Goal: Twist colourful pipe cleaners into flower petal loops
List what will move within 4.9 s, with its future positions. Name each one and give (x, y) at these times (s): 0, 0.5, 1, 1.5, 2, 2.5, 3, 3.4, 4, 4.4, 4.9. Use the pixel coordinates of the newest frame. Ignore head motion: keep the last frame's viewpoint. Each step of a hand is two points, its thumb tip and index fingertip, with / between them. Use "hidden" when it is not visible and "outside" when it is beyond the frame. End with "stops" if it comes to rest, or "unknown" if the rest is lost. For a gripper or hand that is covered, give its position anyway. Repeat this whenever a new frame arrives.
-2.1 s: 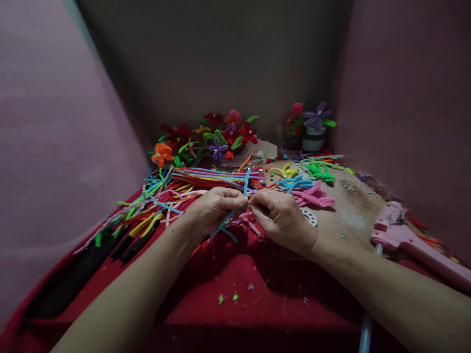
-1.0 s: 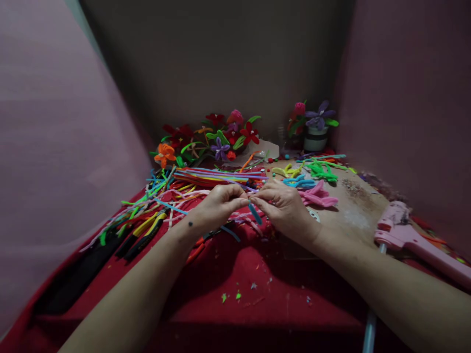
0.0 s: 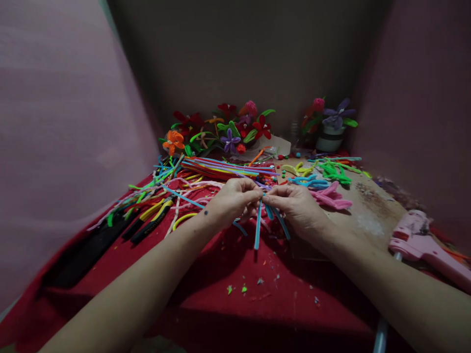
light blue pipe cleaner: (263, 204) (272, 200) (269, 200) (271, 198) (272, 198) (273, 195) (271, 195) (271, 195) (273, 191) (267, 182) (261, 177)
left hand: (266, 193)/(259, 198) (276, 204)/(269, 207) (269, 209)/(267, 211) (274, 208)/(268, 212) (267, 189)/(260, 192) (273, 203)/(271, 207) (275, 202)/(266, 209) (278, 204)/(268, 207) (274, 198)/(276, 198) (269, 192)/(264, 193) (267, 189)/(259, 190)
right hand: (262, 199)/(265, 206) (268, 189)/(270, 194) (268, 192)/(269, 196) (272, 192)/(274, 195) (270, 189)/(274, 195) (273, 192)/(276, 196) (269, 191)/(272, 194) (269, 190)/(272, 193) (273, 185)/(278, 187) (269, 190)/(270, 195) (272, 183)/(275, 188)

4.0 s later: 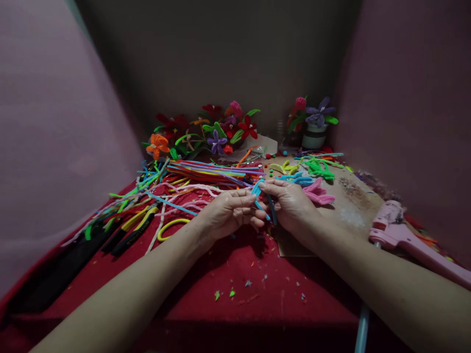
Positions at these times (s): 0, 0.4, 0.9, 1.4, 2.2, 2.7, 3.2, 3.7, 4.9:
light blue pipe cleaner: (258, 192) (251, 183) (244, 178) (245, 183) (245, 182) (255, 186) (258, 194) (259, 195) (261, 189)
left hand: (258, 199)/(261, 199) (253, 193)/(249, 194) (251, 191)/(243, 191) (257, 196)/(249, 192) (247, 194)/(248, 189) (253, 202)/(256, 197) (251, 207)/(253, 207) (262, 207)/(259, 202) (262, 213)/(258, 198)
right hand: (257, 186)/(262, 187) (253, 191)/(254, 196) (255, 184)/(259, 188) (255, 189)/(256, 195) (253, 190)/(252, 201) (247, 195)/(251, 199) (253, 187)/(255, 195) (256, 183)/(260, 193) (255, 188)/(262, 191)

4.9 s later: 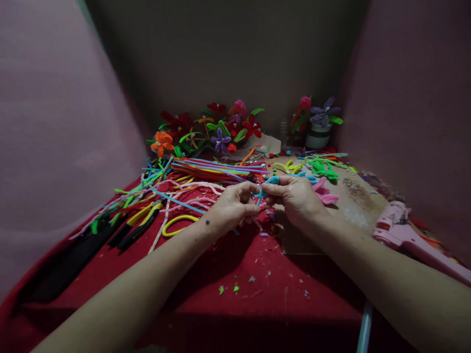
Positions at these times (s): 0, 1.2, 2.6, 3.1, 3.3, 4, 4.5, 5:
light blue pipe cleaner: (265, 187) (251, 193) (260, 183) (265, 183) (266, 181) (267, 182) (264, 183) (263, 188)
left hand: (266, 210)/(262, 196) (255, 188)/(252, 192) (260, 198)/(250, 206) (257, 198)/(255, 201) (264, 196)/(259, 194) (257, 199)/(261, 200) (253, 191)/(251, 199) (256, 195)/(248, 203)
right hand: (259, 185)/(266, 189) (248, 197)/(257, 214) (255, 191)/(259, 198) (257, 190)/(263, 196) (260, 189)/(264, 190) (259, 192)/(266, 195) (259, 192)/(257, 196) (258, 192)/(258, 199)

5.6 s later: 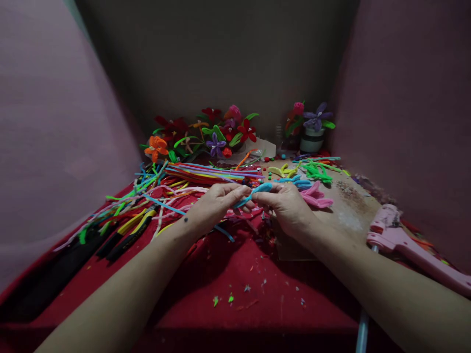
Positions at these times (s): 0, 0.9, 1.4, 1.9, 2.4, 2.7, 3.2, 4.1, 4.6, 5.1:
light blue pipe cleaner: (259, 190) (257, 193) (253, 181) (287, 171) (287, 177) (287, 177) (287, 177) hidden hidden hidden
light blue pipe cleaner: (181, 213) (181, 213) (181, 213) (181, 213) (181, 213) (181, 213) (189, 193) (257, 174) (257, 179) (254, 198)
left hand: (250, 191)/(255, 201) (254, 205)/(250, 214) (248, 192)/(245, 200) (281, 175)/(278, 182) (268, 165)/(267, 170) (194, 197)/(201, 204) (176, 194)/(175, 200) (262, 199)/(261, 212) (246, 184)/(249, 190) (253, 190)/(255, 192)
right hand: (254, 198)/(255, 201) (261, 180)/(258, 197) (255, 186)/(255, 199) (238, 228)/(248, 238) (245, 221)/(256, 230) (241, 211)/(255, 224) (246, 203)/(253, 218) (260, 182)/(259, 191) (257, 185)/(258, 193) (251, 208)/(248, 219)

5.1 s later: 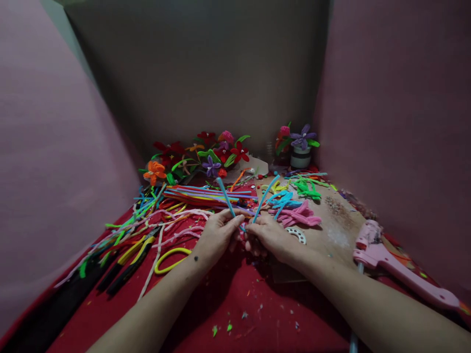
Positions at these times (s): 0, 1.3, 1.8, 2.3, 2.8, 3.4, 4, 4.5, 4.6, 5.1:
light blue pipe cleaner: (246, 231) (225, 210) (233, 211) (231, 213) (227, 214) (231, 222) (231, 223) stops
left hand: (247, 216)/(250, 216) (243, 211)/(245, 216) (245, 211)/(244, 220) (240, 208)/(239, 219) (236, 207)/(233, 218) (241, 214)/(237, 220) (244, 217)/(241, 223) (244, 217)/(241, 224) (244, 217)/(240, 225) (241, 213)/(239, 227)
right hand: (247, 232)/(244, 243) (237, 228)/(239, 233) (242, 230)/(241, 243) (239, 230)/(245, 239) (243, 230)/(251, 245) (239, 229)/(241, 236) (242, 231)/(248, 241) (244, 233)/(246, 238) (243, 233)/(246, 238) (242, 229)/(245, 234)

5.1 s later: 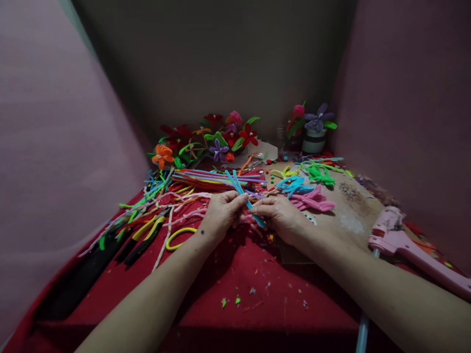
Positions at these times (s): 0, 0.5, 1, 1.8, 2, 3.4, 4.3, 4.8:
light blue pipe cleaner: (245, 199) (248, 199) (250, 203) (247, 208) (247, 208) (247, 207) (250, 215) (251, 216)
left hand: (250, 195)/(247, 209) (251, 200)/(247, 208) (248, 207)/(252, 206) (251, 213)/(247, 219) (251, 213)/(247, 221) (252, 214)/(247, 220) (250, 217)/(245, 222) (248, 208)/(249, 210)
right hand: (250, 211)/(253, 216) (252, 210)/(255, 214) (252, 215)/(255, 219) (253, 215)/(252, 221) (253, 215)/(252, 221) (256, 214)/(254, 223) (250, 209)/(245, 210) (248, 215)/(255, 223)

